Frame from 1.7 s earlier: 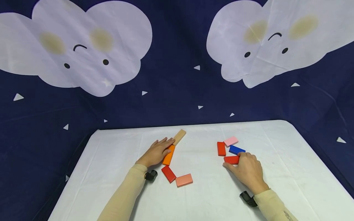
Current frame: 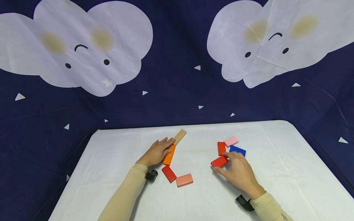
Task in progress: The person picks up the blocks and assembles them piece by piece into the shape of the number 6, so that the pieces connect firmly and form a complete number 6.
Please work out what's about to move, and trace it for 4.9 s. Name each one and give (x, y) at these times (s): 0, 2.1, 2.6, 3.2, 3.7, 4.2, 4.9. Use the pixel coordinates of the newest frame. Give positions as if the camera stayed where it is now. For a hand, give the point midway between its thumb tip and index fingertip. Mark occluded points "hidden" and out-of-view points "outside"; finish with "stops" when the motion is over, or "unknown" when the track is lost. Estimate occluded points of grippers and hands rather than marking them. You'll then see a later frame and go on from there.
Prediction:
coral red block: (220, 161) (202, 170) (200, 171) stops
right hand: (219, 162) (202, 170) (199, 171) (198, 172) (197, 172) (202, 166) (216, 152)

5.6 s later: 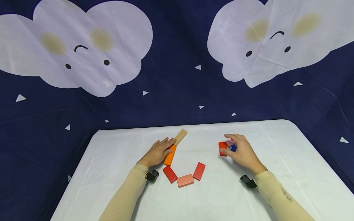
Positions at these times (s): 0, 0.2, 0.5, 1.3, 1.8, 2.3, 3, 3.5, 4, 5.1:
bright red block: (223, 149) (223, 149) (223, 149) (223, 148) (222, 148) (221, 148) (218, 148) (215, 148) (211, 149) (203, 153)
right hand: (223, 143) (223, 143) (221, 144) (221, 149) (221, 149) (220, 149) (216, 148) (213, 149) (210, 149) (202, 153)

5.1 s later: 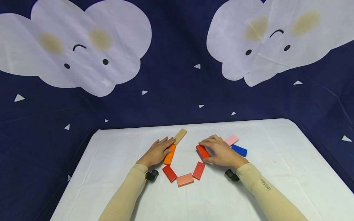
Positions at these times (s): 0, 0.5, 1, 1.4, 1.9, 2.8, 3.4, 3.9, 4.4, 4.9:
right hand: (202, 153) (200, 154) (200, 155) (201, 155) (201, 156) (204, 155) (213, 146) (223, 141) (231, 139) (233, 139)

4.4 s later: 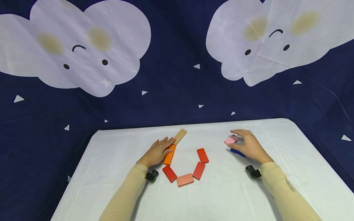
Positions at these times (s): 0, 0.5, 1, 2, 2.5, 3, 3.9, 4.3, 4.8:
light pink block: (231, 140) (231, 140) (231, 140) (229, 139) (224, 138) (217, 139) (203, 141) (197, 142) (192, 145)
right hand: (231, 139) (233, 139) (232, 139) (231, 139) (225, 138) (218, 139) (204, 142) (198, 143) (193, 146)

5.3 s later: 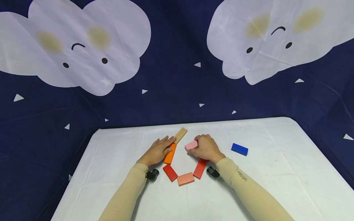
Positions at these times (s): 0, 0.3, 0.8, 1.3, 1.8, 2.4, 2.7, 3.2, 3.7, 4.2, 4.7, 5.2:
right hand: (192, 146) (192, 147) (195, 147) (195, 147) (194, 147) (195, 147) (194, 147) (195, 147) (208, 139) (230, 139) (240, 141) (242, 146)

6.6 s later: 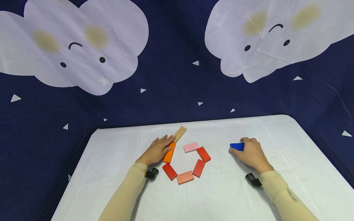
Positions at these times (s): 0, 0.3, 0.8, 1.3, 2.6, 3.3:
blue block: (237, 147) (237, 147) (237, 145) (231, 145) (198, 146) (188, 149)
right hand: (237, 145) (238, 146) (237, 144) (231, 144) (197, 148) (186, 149)

